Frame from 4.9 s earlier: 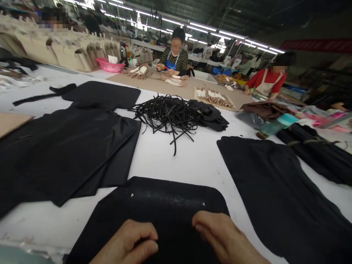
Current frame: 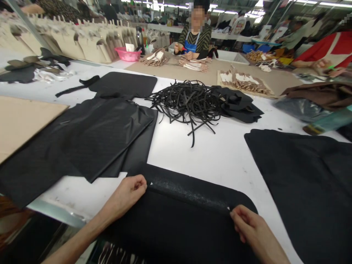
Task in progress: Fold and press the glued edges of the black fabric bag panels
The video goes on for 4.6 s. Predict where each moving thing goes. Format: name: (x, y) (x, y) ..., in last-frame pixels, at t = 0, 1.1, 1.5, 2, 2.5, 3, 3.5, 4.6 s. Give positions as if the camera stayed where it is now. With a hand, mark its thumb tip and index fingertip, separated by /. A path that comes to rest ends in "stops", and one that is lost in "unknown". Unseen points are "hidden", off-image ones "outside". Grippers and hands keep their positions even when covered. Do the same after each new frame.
black fabric bag panel with slit: (179, 226) (179, 223) (183, 225) (183, 226) (188, 225) (192, 230) (194, 230) (187, 226)
left hand: (146, 186)/(144, 192) (148, 185)/(143, 190) (146, 185)/(146, 187) (166, 212)/(186, 207) (180, 211)/(194, 202) (187, 212)/(205, 204) (190, 210)/(212, 204) (178, 212)/(187, 200)
right hand: (228, 211)/(233, 224) (229, 211)/(234, 222) (234, 210)/(239, 221) (242, 221)/(232, 211) (242, 220)/(240, 222) (240, 215)/(243, 219) (241, 214)/(241, 218) (229, 227)/(212, 203)

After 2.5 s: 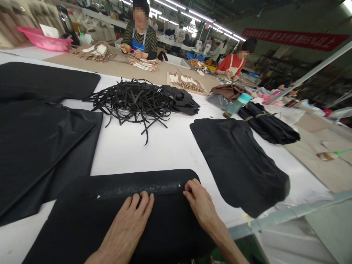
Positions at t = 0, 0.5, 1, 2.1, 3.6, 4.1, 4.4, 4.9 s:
black fabric bag panel with slit: (144, 222) (147, 224) (149, 223) (143, 223) (134, 220) stops
thin black strip: (146, 130) (146, 130) (146, 130) (146, 130) (146, 130) (115, 170) (149, 188) (148, 187)
left hand: (136, 212)/(152, 197) (143, 210)/(161, 194) (146, 207)/(167, 191) (134, 215)/(144, 198) unknown
right hand: (189, 193)/(187, 196) (187, 190)/(189, 192) (188, 189)/(188, 192) (181, 204)/(167, 191) (159, 152)/(149, 146) (127, 191)/(122, 198) (173, 179)/(171, 179) (179, 181)/(181, 188)

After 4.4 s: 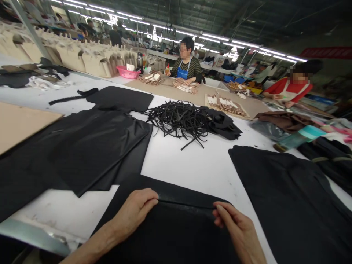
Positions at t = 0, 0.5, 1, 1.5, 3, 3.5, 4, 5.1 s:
black fabric bag panel with slit: (173, 233) (173, 233) (173, 233) (173, 233) (199, 204) (174, 239) stops
left hand: (157, 199)/(159, 207) (147, 190)/(145, 196) (142, 187)/(142, 193) (142, 189)/(141, 193) unknown
right hand: (216, 206)/(211, 205) (219, 211)/(218, 220) (218, 210)/(218, 216) (217, 209)/(218, 218) (226, 214)/(222, 208) unknown

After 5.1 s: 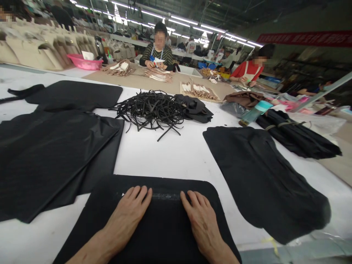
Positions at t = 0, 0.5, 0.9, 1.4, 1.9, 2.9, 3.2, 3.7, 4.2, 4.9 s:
black fabric bag panel with slit: (159, 226) (159, 226) (155, 231) (153, 235) (156, 239) (152, 239) (158, 237) (154, 240) (150, 239) (156, 236)
left hand: (135, 203)/(151, 191) (96, 210)/(114, 195) (134, 230)/(149, 218) (150, 242)/(163, 227) (145, 238)/(165, 226) (172, 211)/(176, 215) (140, 212)/(143, 217) (123, 208)/(127, 214) (120, 214)/(126, 214) (118, 227)/(134, 213)
right hand: (192, 207)/(181, 193) (202, 194)/(194, 190) (160, 184)/(159, 182) (171, 177)/(171, 180) (175, 175)/(173, 175) (188, 209)/(181, 209) (190, 207)/(186, 214) (162, 210)/(158, 214) (146, 210)/(142, 211) (157, 214)/(151, 210)

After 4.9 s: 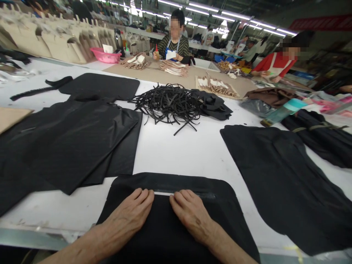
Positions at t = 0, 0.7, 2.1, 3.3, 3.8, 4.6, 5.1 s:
left hand: (140, 210)/(153, 200) (147, 212)/(169, 197) (121, 207)/(139, 192) (138, 195)/(148, 190) (142, 192)/(148, 191) (144, 185)/(147, 190) (143, 182)/(146, 188)
right hand: (176, 204)/(170, 200) (221, 208)/(210, 202) (158, 206)/(145, 195) (158, 193)/(154, 194) (158, 189)/(156, 193) (187, 189)/(186, 194) (187, 185)/(185, 191)

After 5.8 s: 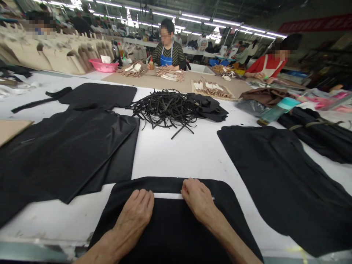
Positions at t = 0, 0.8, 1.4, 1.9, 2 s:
left hand: (142, 206)/(153, 194) (136, 205)/(153, 191) (157, 206)/(169, 193) (162, 205)/(172, 194) (162, 206)/(172, 194)
right hand: (187, 187)/(185, 193) (187, 188)/(186, 193) (180, 190)/(179, 194) (200, 192)/(201, 197) (202, 191)/(203, 196)

